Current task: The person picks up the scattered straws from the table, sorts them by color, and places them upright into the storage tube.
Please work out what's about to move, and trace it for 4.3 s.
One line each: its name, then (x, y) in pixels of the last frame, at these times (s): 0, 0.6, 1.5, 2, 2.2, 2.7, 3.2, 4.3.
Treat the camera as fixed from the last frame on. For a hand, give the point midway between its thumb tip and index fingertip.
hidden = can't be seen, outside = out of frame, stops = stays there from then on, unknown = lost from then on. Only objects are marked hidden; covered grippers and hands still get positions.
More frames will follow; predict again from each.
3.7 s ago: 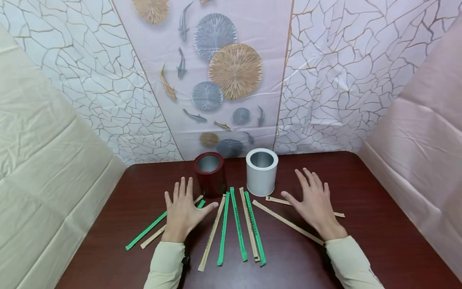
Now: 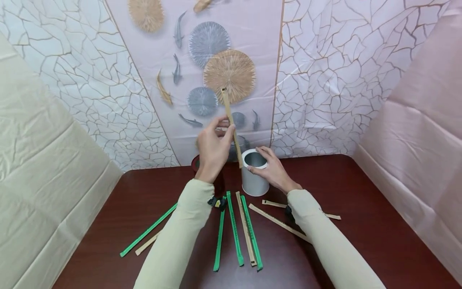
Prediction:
tan paper-wrapped straw: (232, 128) (250, 147) (266, 162) stops
tan paper-wrapped straw: (149, 242) (149, 242) (149, 242) (149, 242) (182, 219) (185, 214) (185, 208) (244, 130)
left hand: (238, 122) (255, 141) (221, 152) (186, 204) (184, 213) (184, 217) (184, 212) (244, 130)

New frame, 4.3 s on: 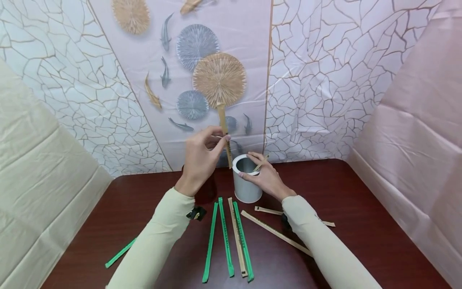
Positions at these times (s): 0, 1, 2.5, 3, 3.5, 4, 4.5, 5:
tan paper-wrapped straw: (225, 135) (235, 163) stops
tan paper-wrapped straw: (237, 237) (237, 237) (236, 236) (232, 207) (231, 136) (239, 146) (243, 158) (246, 157)
left hand: (233, 135) (238, 161) (239, 215) (235, 184) (234, 125) (245, 136) (249, 151) (242, 130)

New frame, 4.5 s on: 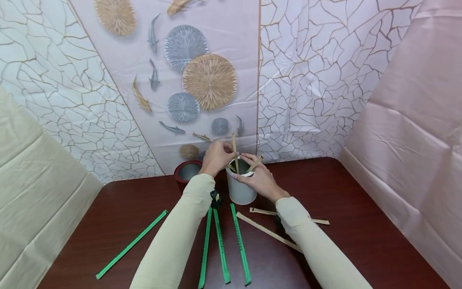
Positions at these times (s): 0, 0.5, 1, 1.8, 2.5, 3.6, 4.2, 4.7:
tan paper-wrapped straw: (274, 213) (274, 213) (274, 213) (274, 213) (274, 213) (286, 216) (287, 160) (255, 133)
left hand: (242, 152) (234, 131) (220, 148) (239, 162) (248, 164) unknown
right hand: (240, 164) (240, 164) (242, 165) (246, 160) (262, 169) (293, 215) (289, 163) (258, 140)

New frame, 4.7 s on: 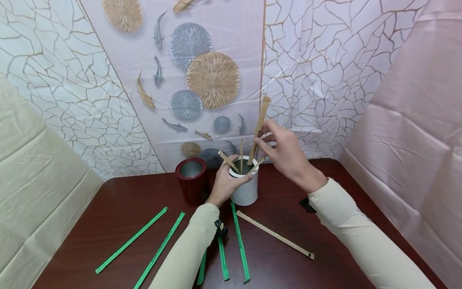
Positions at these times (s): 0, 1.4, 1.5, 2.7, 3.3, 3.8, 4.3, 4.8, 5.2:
tan paper-wrapped straw: (258, 131) (231, 162) stops
tan paper-wrapped straw: (275, 234) (275, 234) (275, 234) (278, 230) (277, 136) (249, 154) (248, 166) (249, 172) (248, 170)
right hand: (260, 138) (273, 183) (274, 198) (271, 219) (278, 134) (252, 152) (250, 168) (249, 174) (250, 174)

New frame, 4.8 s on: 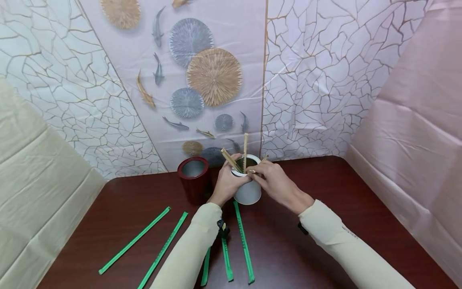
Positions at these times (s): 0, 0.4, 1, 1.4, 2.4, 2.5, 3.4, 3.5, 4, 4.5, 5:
green paper-wrapped straw: (244, 242) (244, 242) (244, 242) (244, 242) (244, 242) (244, 242) (244, 242) (243, 242) (242, 240) (217, 155) (190, 155)
left hand: (253, 163) (252, 163) (252, 163) (245, 167) (205, 162) (205, 162) (204, 162) (204, 163) (205, 162) (204, 165) (206, 168)
right hand: (252, 173) (254, 173) (264, 163) (258, 164) (258, 164) (259, 163) (248, 227) (246, 229) (241, 224) (220, 148) (196, 149)

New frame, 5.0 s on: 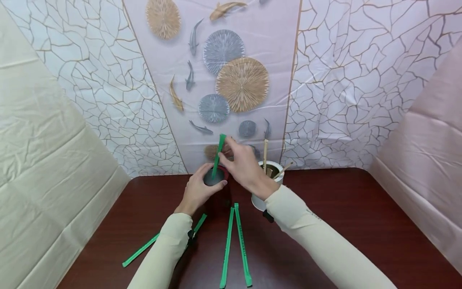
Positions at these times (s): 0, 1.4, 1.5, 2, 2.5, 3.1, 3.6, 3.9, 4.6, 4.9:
green paper-wrapped straw: (217, 158) (223, 176) stops
green paper-wrapped straw: (243, 244) (243, 244) (243, 244) (245, 244) (251, 228) (246, 140) (220, 159) (221, 164) stops
left hand: (228, 171) (226, 171) (226, 171) (226, 171) (226, 171) (226, 173) (226, 174) (226, 173) (226, 173) (221, 164)
right hand: (223, 152) (254, 212) (252, 220) (247, 233) (251, 216) (248, 138) (224, 154) (225, 165) (230, 171) (227, 174)

